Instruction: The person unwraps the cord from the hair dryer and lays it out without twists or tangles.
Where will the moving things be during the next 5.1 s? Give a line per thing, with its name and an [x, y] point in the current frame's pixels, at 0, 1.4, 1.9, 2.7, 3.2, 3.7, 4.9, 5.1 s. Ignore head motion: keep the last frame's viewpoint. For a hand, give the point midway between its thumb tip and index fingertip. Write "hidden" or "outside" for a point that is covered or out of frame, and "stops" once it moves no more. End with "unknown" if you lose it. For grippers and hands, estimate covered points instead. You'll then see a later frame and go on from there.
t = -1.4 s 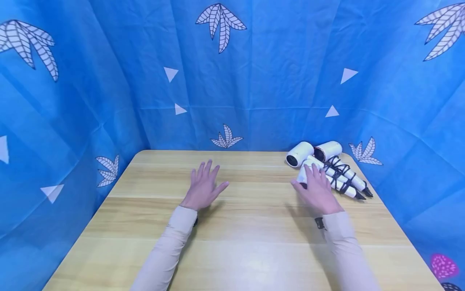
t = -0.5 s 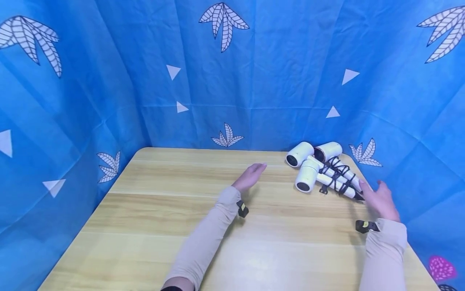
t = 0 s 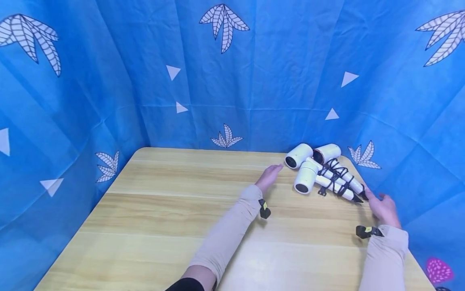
white hair dryer with black cord: [320, 179] [320, 180] [319, 181] [311, 181] [308, 180] [301, 178] [277, 175] [272, 174]
left hand: [279, 165] [298, 172] [296, 173] [292, 171] [290, 172] [280, 171] [257, 169] [252, 169]
right hand: [375, 191] [358, 192] [351, 192] [338, 187] [335, 184] [328, 180] [305, 174] [302, 174]

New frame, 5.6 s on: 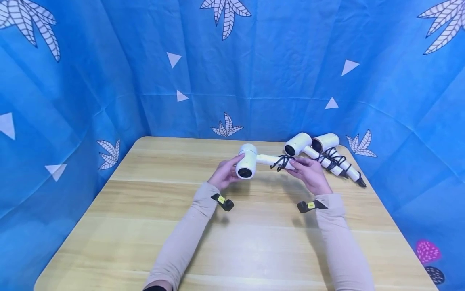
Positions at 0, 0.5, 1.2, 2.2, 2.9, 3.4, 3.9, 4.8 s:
white hair dryer with black cord: [262, 158] [247, 158] [240, 159] [240, 160] [242, 162] stops
left hand: [241, 159] [226, 157] [220, 159] [220, 160] [223, 161] stops
right hand: [289, 161] [274, 161] [267, 160] [272, 163] [272, 166] [276, 164] [280, 161] [283, 156]

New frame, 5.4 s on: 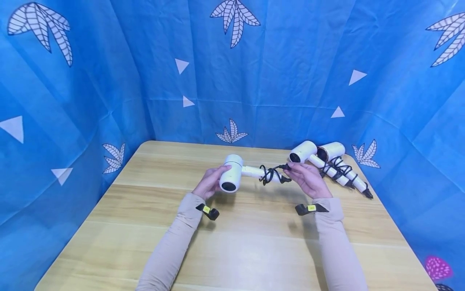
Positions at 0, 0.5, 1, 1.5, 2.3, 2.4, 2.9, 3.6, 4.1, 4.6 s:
right hand: [287, 164] [286, 166] [284, 170] [281, 177] [282, 183] [282, 183] [282, 183] [286, 178] [289, 176] [294, 172]

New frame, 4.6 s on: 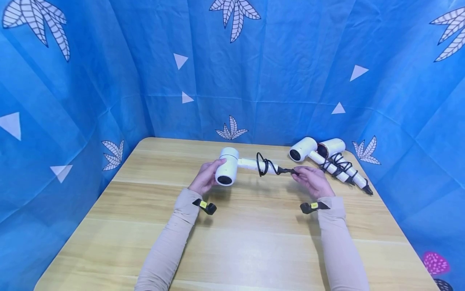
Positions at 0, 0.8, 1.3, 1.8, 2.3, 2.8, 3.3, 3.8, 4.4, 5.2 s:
right hand: [294, 169] [299, 163] [301, 159] [300, 157] [299, 158] [295, 166] [294, 169] [294, 174] [294, 176] [296, 173]

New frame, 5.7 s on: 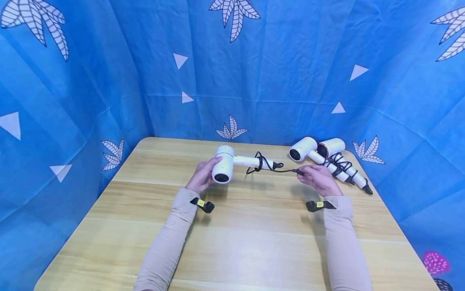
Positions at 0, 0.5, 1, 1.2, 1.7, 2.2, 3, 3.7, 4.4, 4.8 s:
white hair dryer with black cord: [238, 161] [240, 161] [240, 162] [240, 162] [239, 162] [238, 162] [233, 160] [231, 157] stops
left hand: [218, 160] [219, 161] [220, 161] [220, 161] [220, 161] [219, 161] [214, 160] [211, 159] stops
right hand: [299, 169] [302, 163] [304, 155] [306, 154] [309, 150] [310, 145] [320, 142] [313, 152] [307, 157] [308, 157]

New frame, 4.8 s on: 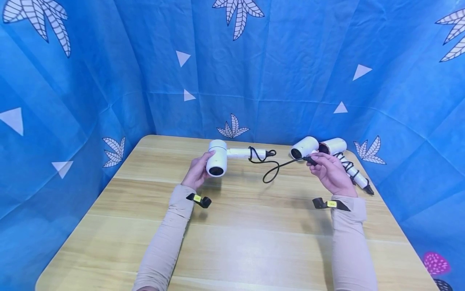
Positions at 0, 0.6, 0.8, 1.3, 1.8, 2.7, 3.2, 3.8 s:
right hand: [311, 157] [313, 154] [314, 153] [315, 150] [317, 146] [325, 139] [329, 139] [329, 142]

